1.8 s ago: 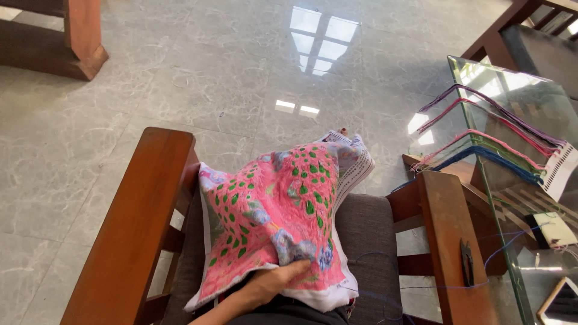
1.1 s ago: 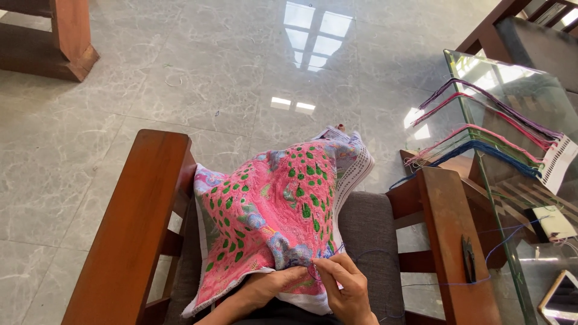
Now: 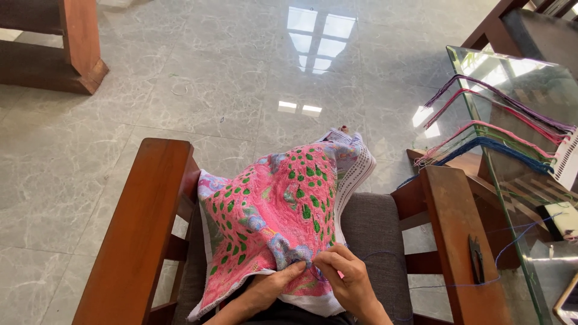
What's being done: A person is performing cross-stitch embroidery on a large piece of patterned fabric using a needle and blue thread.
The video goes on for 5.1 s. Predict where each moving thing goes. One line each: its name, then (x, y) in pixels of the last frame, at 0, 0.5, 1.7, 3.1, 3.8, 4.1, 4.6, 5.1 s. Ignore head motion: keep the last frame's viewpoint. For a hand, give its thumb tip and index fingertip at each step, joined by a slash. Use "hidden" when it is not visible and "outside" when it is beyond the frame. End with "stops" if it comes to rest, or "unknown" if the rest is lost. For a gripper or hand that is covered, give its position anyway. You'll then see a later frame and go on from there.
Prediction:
needle with blue thread: (312, 261) (311, 259) (314, 261) (556, 177) (325, 246) (405, 190) (355, 224) (317, 261)
left hand: (304, 260)/(305, 247) (304, 259)/(306, 244) (307, 261)/(312, 249) (312, 270)/(318, 258) (312, 269)/(316, 252) (310, 268)/(313, 248) (308, 258)/(312, 244) (309, 259)/(315, 252)
right hand: (317, 261)/(315, 262) (315, 260)/(309, 261) (327, 263)/(314, 259) (560, 193)/(557, 188) (327, 243)/(326, 245) (422, 179)/(416, 182) (358, 231)/(354, 227) (326, 267)/(320, 258)

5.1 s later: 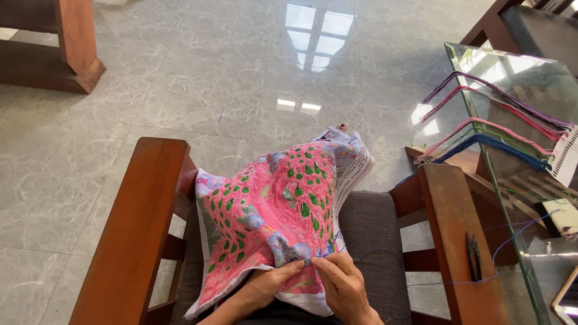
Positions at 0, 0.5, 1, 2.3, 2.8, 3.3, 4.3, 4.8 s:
needle with blue thread: (311, 260) (310, 260) (310, 260) (303, 251) hidden hidden (326, 265) (314, 263)
left hand: (303, 259)/(309, 251) (304, 260)/(308, 251) (304, 258)/(308, 246) (305, 276)/(313, 269) (300, 257)/(296, 241) (308, 261)/(305, 243) (309, 267)/(308, 253) (308, 268)/(308, 260)
right hand: (320, 266)/(314, 258) (320, 266)/(314, 258) (318, 263)/(312, 259) (307, 269)/(301, 258) unknown

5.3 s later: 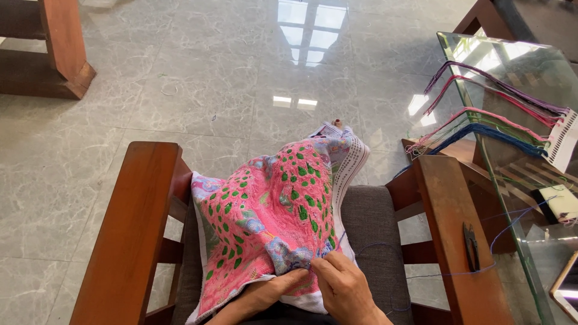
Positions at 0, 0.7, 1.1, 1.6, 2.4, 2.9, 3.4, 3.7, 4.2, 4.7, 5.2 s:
needle with blue thread: (311, 262) (309, 259) (307, 260) (303, 256) (308, 262) (311, 265) (337, 305) (351, 270) (322, 263) (312, 262) (312, 262)
left hand: (303, 270)/(298, 256) (301, 261)/(299, 246) (300, 261)/(299, 245) (308, 276)/(310, 273) (305, 257)/(301, 241) (303, 260)/(306, 250) (306, 266)/(300, 250) (309, 268)/(304, 248) (306, 263)/(311, 253) (305, 261)/(307, 249) (305, 262)/(307, 249)
right hand: (319, 265)/(312, 264) (314, 261)/(308, 260) (312, 262)/(308, 259) (303, 269)/(301, 260) unknown

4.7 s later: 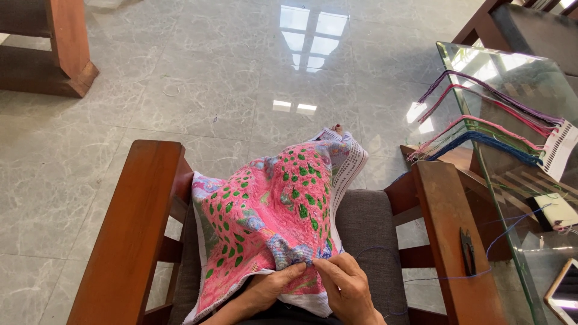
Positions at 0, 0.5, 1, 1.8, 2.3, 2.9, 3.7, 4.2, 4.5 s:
needle with blue thread: (312, 262) (313, 262) (312, 262) (325, 266) (314, 262) stops
right hand: (320, 267)/(314, 259) (321, 266)/(314, 261) (319, 266)/(315, 270) (326, 275)/(322, 272) (320, 267)/(315, 260) stops

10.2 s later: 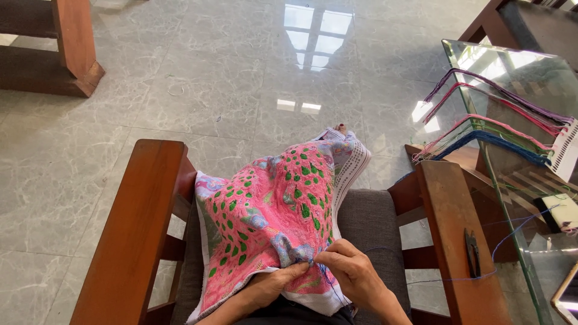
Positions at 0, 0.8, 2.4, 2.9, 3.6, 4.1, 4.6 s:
left hand: (308, 262)/(312, 250) (309, 263)/(313, 254) (318, 266)/(320, 255) (313, 269)/(316, 263) (314, 269)/(320, 261) (311, 268)/(314, 260) (307, 260)/(305, 245)

